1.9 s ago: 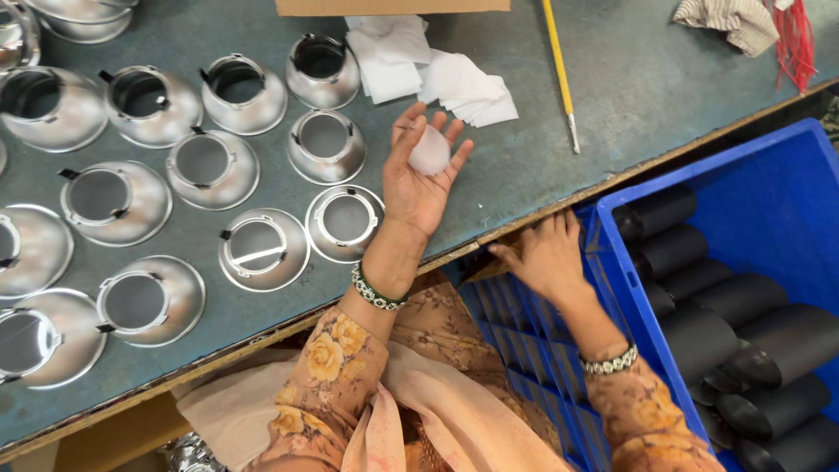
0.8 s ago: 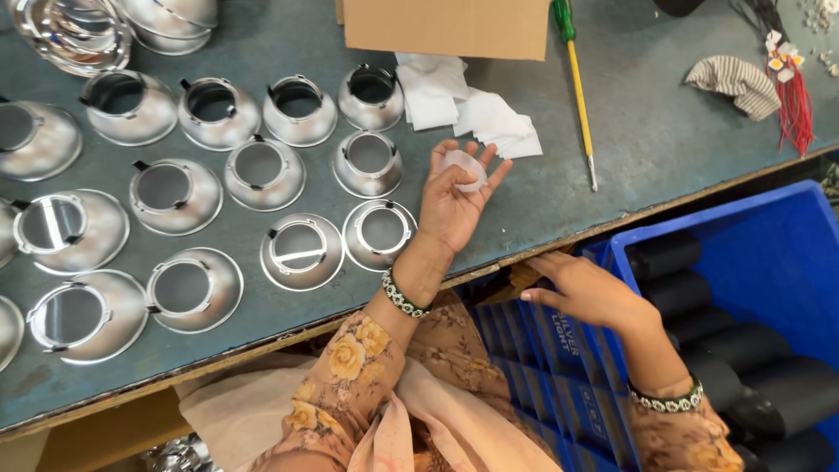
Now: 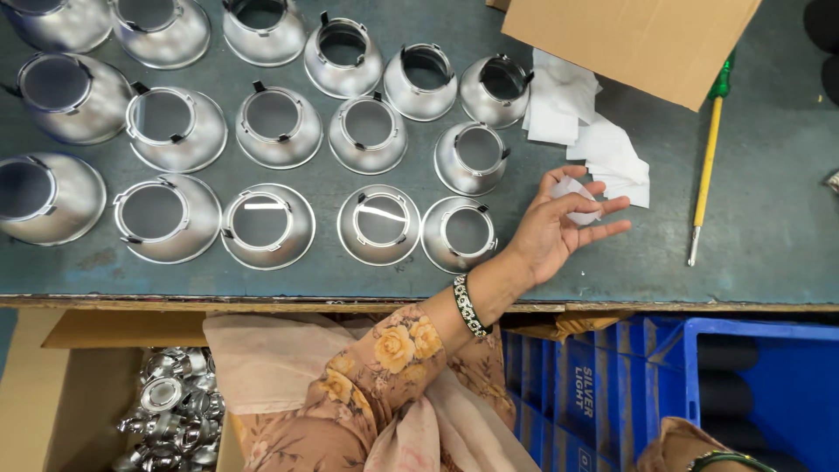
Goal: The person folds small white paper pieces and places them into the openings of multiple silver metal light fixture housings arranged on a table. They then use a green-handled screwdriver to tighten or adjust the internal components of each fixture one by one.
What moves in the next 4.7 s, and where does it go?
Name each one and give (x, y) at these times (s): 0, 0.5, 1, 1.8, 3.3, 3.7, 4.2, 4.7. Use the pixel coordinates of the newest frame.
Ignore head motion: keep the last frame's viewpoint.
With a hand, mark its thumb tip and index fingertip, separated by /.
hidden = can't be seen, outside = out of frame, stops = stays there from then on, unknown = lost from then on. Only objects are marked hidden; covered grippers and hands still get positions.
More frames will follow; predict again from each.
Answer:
stack of frosted plastic discs: (575, 201) (570, 198) (557, 203) (562, 201) hidden (600, 234) (565, 253) (573, 230)
white paper sheet: (603, 144) (603, 144) (615, 123) (645, 117) (574, 219) (555, 240) stops
left hand: (590, 208)/(583, 170) (581, 193)/(577, 168) (560, 170)/(562, 173) (566, 167)/(567, 172) (602, 263)/(608, 226) (590, 312)/(592, 277) (442, 362)/(440, 347) (414, 356)/(409, 336)
right hand: (591, 286)/(597, 264) (679, 229)/(693, 213) (628, 133)/(635, 120) (677, 121)/(659, 131) (624, 286)/(613, 263) (676, 275)/(654, 258) (558, 268)/(586, 209) (566, 249)/(588, 199)

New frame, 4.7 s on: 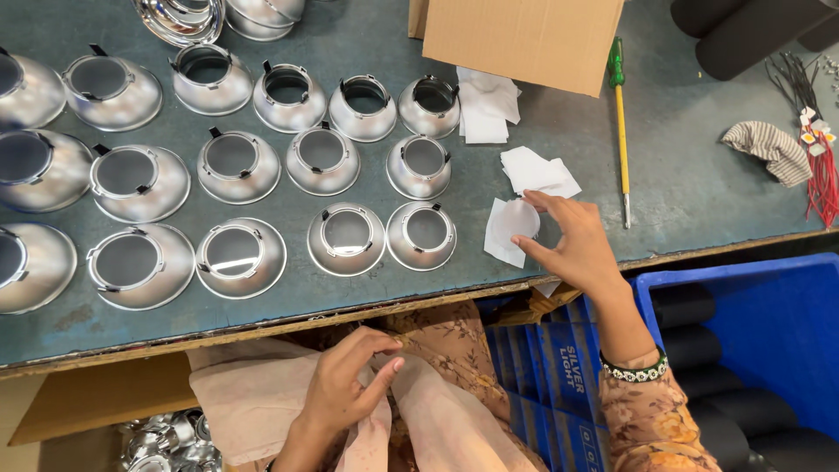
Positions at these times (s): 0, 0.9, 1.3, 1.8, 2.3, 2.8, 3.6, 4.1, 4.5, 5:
stack of frosted plastic discs: (520, 220) (357, 364) (335, 390) (269, 399) (142, 440) (178, 415) (282, 371) (280, 370) (281, 371) (286, 373)
frosted plastic disc: hidden hidden (434, 302) (372, 313) (317, 315) (240, 13) (251, 44) (248, 56) (243, 64) (232, 66)
left hand: (399, 364)/(391, 345) (359, 350)/(389, 311) (362, 353)/(382, 336) (307, 353)/(330, 348) (221, 384)/(248, 365) (226, 376)/(245, 361) (323, 355)/(334, 352) (323, 356)/(338, 354) stops
right hand: (520, 241)/(529, 194) (408, 343)/(400, 313) (437, 311)/(433, 300) (363, 345)/(336, 304) (264, 325)/(250, 309) outside (187, 10)/(177, 5) (175, 21)/(167, 17) (172, 25)/(152, 17) (188, 81)/(161, 53)

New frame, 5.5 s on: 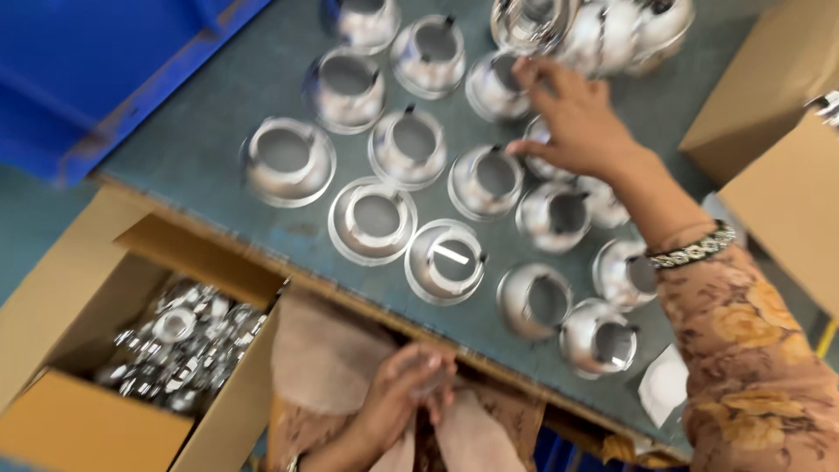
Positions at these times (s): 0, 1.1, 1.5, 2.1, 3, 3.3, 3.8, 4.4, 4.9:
stack of frosted plastic discs: (426, 375) (465, 428) (471, 413) (477, 409) (450, 411) (476, 400) (455, 414) (436, 403) (433, 402)
frosted plastic disc: hidden hidden hidden (491, 389) (535, 436) (564, 407) (612, 147) (575, 142) (568, 147)
left hand: (432, 360)/(450, 360) (451, 389)/(499, 385) (456, 392)/(486, 371) (459, 391)/(487, 375) (463, 391)/(474, 389) (490, 385)/(493, 377) (433, 380)/(482, 372) (417, 371)/(463, 364) (414, 369)/(460, 363)
right hand: (508, 149)/(519, 57) (495, 421)/(497, 398) (498, 441)/(506, 422) (522, 410)/(521, 404) (577, 445)/(571, 430) (601, 419)/(591, 386) (637, 152)/(640, 135) (598, 140)/(602, 127) (605, 146)/(605, 127)

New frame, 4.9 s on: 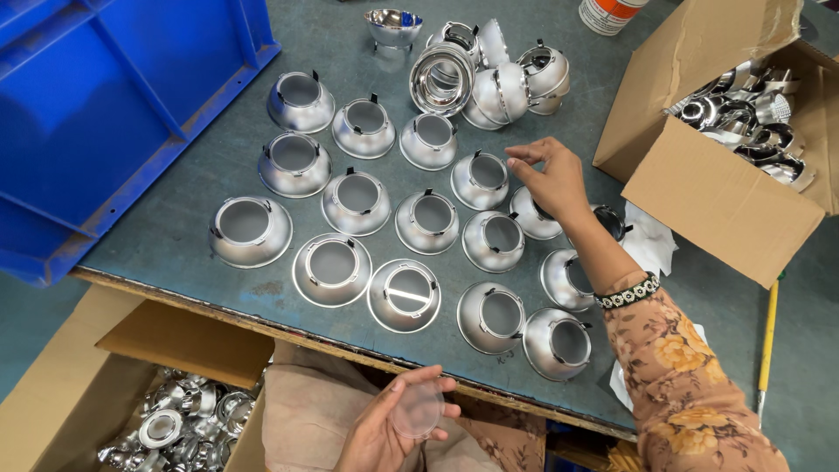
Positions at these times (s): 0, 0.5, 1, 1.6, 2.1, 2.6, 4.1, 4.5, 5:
stack of frosted plastic discs: (417, 409) (416, 408) (443, 405) (463, 431) (465, 424) (459, 413) (458, 420) (472, 416) (498, 424)
frosted plastic disc: hidden hidden hidden (482, 436) (583, 194) (564, 192) (565, 199) stops
left hand: (394, 381)/(436, 369) (396, 382)/(436, 370) (403, 368)/(460, 364) (423, 375)/(484, 377) (442, 400)/(483, 391) (438, 392)/(475, 381) (437, 404)/(470, 389) (443, 403)/(466, 365) (456, 399)/(482, 359)
right hand: (515, 164)/(511, 149) (531, 177)/(506, 153) (460, 403)/(449, 360) (479, 430)/(477, 408) (592, 182)/(593, 171) (572, 180)/(572, 173) (614, 195)/(599, 177) (632, 275)/(627, 257) (517, 422)/(511, 394)

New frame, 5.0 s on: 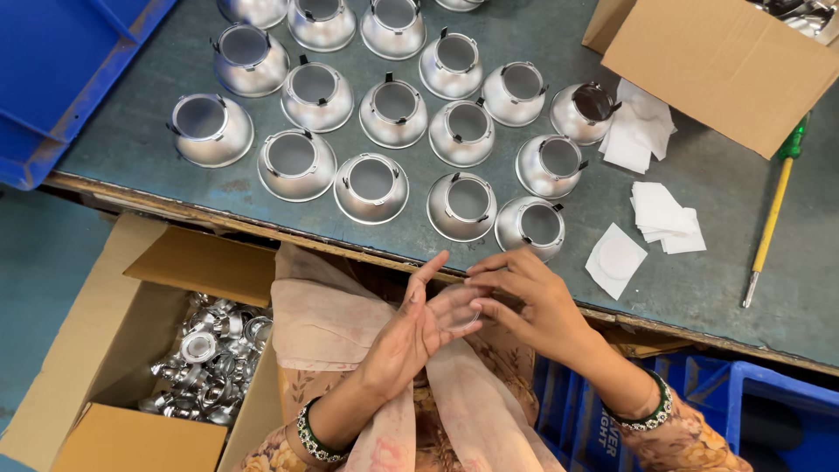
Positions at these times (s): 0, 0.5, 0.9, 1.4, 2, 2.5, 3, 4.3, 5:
stack of frosted plastic discs: (458, 308) (624, 108) (609, 95) (598, 108) (595, 110) (596, 108) (593, 105) (586, 108) (586, 108)
left hand: (412, 285)/(445, 252) (415, 295)/(448, 277) (399, 287)/(433, 275) (403, 286)/(435, 274) (401, 284)/(433, 274) (401, 282)/(433, 276) (403, 281)/(434, 280) (456, 350)/(467, 337) (342, 214)/(300, 157)
right hand: (477, 306)/(470, 279) (651, 91)/(649, 83) (633, 84)/(626, 71) (611, 104)/(606, 86) (592, 130)/(605, 97) (600, 121)/(605, 103) (621, 132)/(599, 121) (613, 284)/(619, 290) (498, 260)/(539, 219)

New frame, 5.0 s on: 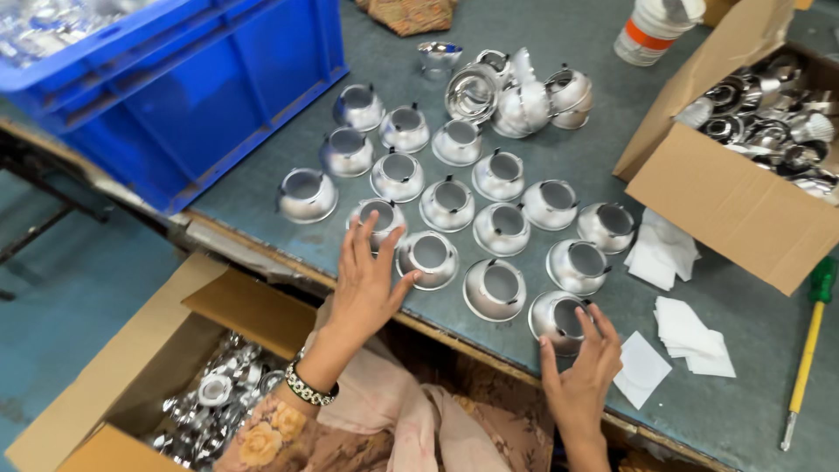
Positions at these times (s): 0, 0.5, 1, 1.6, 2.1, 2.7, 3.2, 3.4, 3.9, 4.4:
bunch of small chrome reflectors: hidden hidden hidden hidden hidden hidden (759, 184) (754, 185) (781, 159) (748, 79)
left hand: (419, 272)/(401, 224) (451, 250)/(437, 209) (451, 270)/(438, 233) (454, 273)/(436, 242) (462, 267)/(451, 236) (460, 264)/(448, 233) stops
right hand: (541, 341)/(582, 310) (559, 347)/(597, 328) (780, 172)/(808, 163) (732, 170)/(757, 172) (726, 173)/(754, 168) (745, 173)/(765, 170) (745, 185)/(744, 177) (746, 186)/(750, 179) (801, 156)/(817, 154) (794, 68)/(801, 61)

